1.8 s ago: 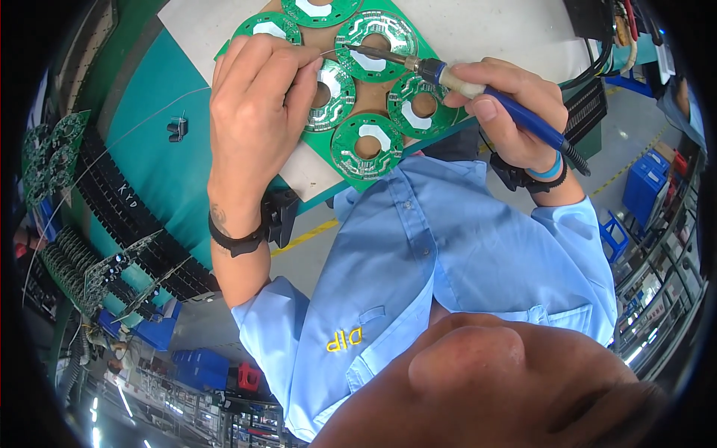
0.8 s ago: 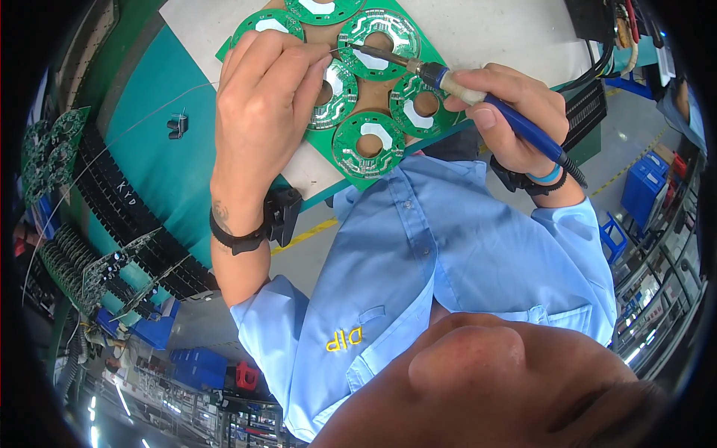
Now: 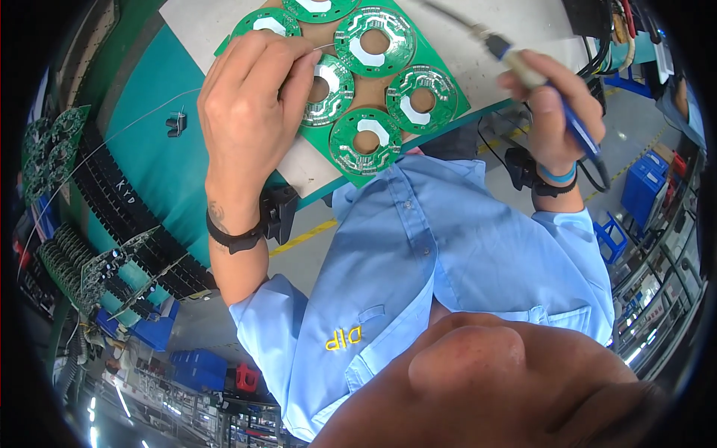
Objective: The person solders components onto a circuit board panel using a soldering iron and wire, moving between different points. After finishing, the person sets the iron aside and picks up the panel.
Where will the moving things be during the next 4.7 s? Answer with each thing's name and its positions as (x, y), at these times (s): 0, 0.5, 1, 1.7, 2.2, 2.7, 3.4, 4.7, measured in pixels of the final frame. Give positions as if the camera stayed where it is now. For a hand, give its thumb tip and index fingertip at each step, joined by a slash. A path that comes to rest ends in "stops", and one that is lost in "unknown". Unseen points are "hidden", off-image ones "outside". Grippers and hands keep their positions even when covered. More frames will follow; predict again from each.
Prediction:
blue-handled soldering iron: (527, 74) (534, 76) (498, 55) (480, 85) (464, 109) (449, 105) (445, 110) (481, 66)
thin solder wire: (162, 105) (151, 109) (154, 110) (159, 95) (139, 74) (143, 67) (148, 69) (121, 137)
left hand: (313, 59)/(307, 50) (306, 55)/(304, 46) (316, 66)/(310, 62) (315, 62)/(311, 62) (304, 55)/(305, 44) (310, 53)/(310, 41) (313, 58)/(322, 47) (250, 40)/(241, 35)
right hand: (529, 81)/(520, 48) (562, 91)/(550, 51) (520, 63)/(506, 37) outside (479, 122)/(465, 107) (458, 122)/(445, 107) (456, 127)/(440, 116) (487, 89)/(485, 67)

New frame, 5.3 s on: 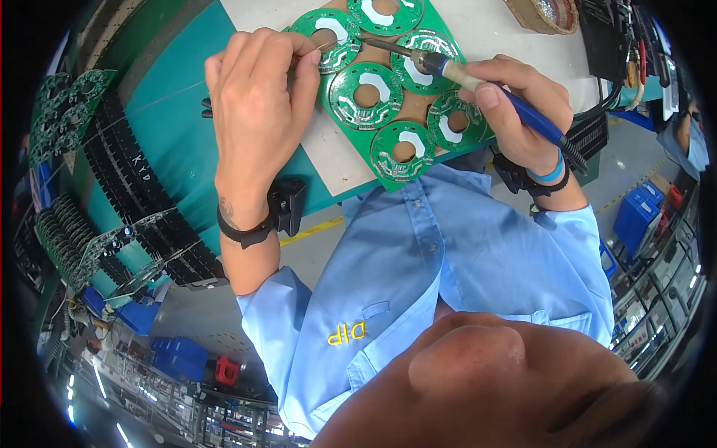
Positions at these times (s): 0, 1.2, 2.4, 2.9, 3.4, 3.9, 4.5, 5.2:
blue-handled soldering iron: (466, 78) (458, 84) (457, 81) (457, 82) (458, 83) (539, 91) (467, 90) (456, 81)
thin solder wire: (166, 100) (177, 97) (178, 98) (178, 98) (178, 99) (175, 115) (181, 108) (185, 108)
left hand: (312, 57)/(308, 55) (326, 63)/(325, 60) (329, 66)/(327, 60) (330, 64)/(331, 58) (329, 66)/(329, 59) (317, 54)/(313, 52) (324, 58)/(325, 53) (332, 64)/(328, 60)
right hand: (474, 92)/(465, 71) (462, 97)/(459, 74) (471, 93)/(461, 71) (472, 93)/(460, 71) (471, 95)/(458, 72) (559, 111)/(548, 79) (484, 110)/(467, 83) (476, 100)/(457, 71)

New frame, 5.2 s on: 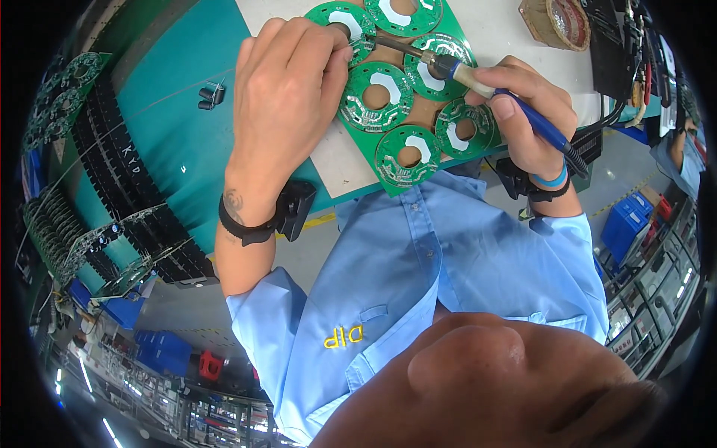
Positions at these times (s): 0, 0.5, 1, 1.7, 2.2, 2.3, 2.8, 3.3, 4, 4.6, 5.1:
blue-handled soldering iron: (473, 81) (472, 83) (479, 85) (473, 85) (478, 87) (495, 90) (599, 95) (496, 70) (483, 60) stops
left hand: (342, 53)/(338, 48) (338, 53)/(337, 48) (338, 55)/(337, 51) (342, 54)/(338, 49) (341, 57)/(340, 50) (341, 55)/(340, 48) (326, 48)/(324, 41) (337, 52)/(335, 47) (343, 54)/(340, 49) unknown
right hand: (492, 102)/(474, 71) (491, 106)/(473, 74) (494, 105)/(481, 77) (487, 102)/(474, 78) (494, 104)/(482, 79) (510, 110)/(496, 83) (596, 111)/(594, 86) (515, 75)/(495, 60) (500, 67)/(478, 50) (499, 71)/(477, 51) (501, 76)/(481, 56)

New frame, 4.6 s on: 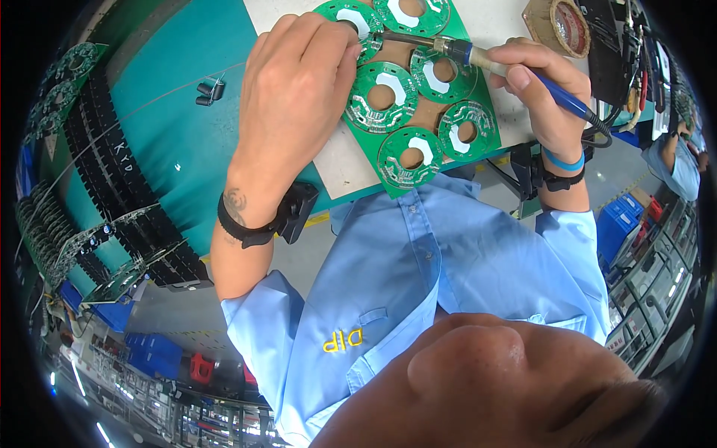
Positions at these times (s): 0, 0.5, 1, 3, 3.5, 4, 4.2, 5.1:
blue-handled soldering iron: (491, 64) (494, 66) (525, 92) (475, 92) (473, 93) (472, 93) (472, 92) (470, 99)
thin solder wire: (185, 86) (183, 88) (167, 135) (175, 56) (175, 54) (175, 53) (176, 49) (184, 45)
right hand: (507, 74)/(485, 54) (508, 79)/(488, 59) (535, 105)/(524, 86) (484, 115)/(478, 96) (483, 117)/(480, 97) (482, 120)/(479, 98) (481, 120)/(480, 98) (478, 124)/(476, 105)

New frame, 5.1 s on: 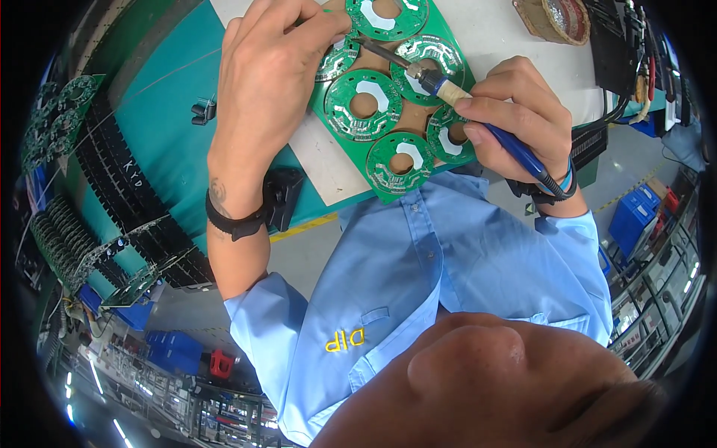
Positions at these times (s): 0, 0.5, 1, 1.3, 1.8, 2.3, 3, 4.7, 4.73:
blue-handled soldering iron: (457, 97) (451, 97) (461, 101) (547, 103) (567, 82) (496, 62) (472, 64) (465, 64) (465, 63)
thin solder wire: (173, 71) (173, 76) (169, 77) (167, 87) (153, 93) (159, 78) (162, 61) (164, 44) (163, 43)
left hand: (327, 38)/(340, 24) (327, 39)/(339, 25) (325, 32)/(331, 22) (318, 24)/(314, 16) (305, 17)/(302, 9) (302, 13)/(298, 7) (313, 8)/outside (313, 9)/outside (313, 9)/outside
right hand: (468, 123)/(463, 104) (468, 125)/(458, 103) (475, 127)/(467, 107) (544, 126)/(549, 100) (571, 103)/(573, 69) (511, 85)/(503, 57) (486, 93)/(479, 68) (481, 95)/(473, 72) (481, 95)/(473, 72)

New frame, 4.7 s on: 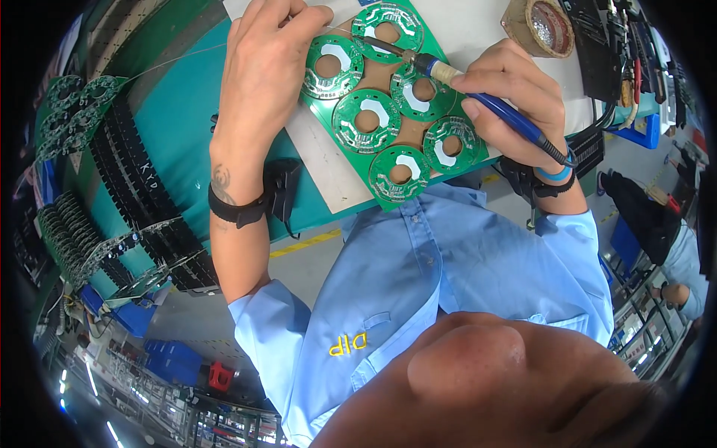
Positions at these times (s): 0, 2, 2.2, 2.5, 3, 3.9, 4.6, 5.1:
blue-handled soldering iron: (453, 76) (452, 82) (452, 82) (452, 80) (453, 73) (451, 73) (477, 82) (578, 89)
thin solder wire: (179, 57) (184, 24) (188, 23) (188, 33) hidden hidden (181, 52) (172, 87)
left hand: (315, 30)/(324, 15) (328, 37)/(341, 28) (329, 37)/(343, 29) (325, 41)/(337, 31) unknown
right hand: (469, 105)/(459, 83) (469, 104)/(455, 88) (468, 104)/(455, 88) (471, 106)/(460, 86) (474, 100)/(459, 76) (473, 101)/(458, 79) (494, 111)/(485, 87) (570, 107)/(571, 85)

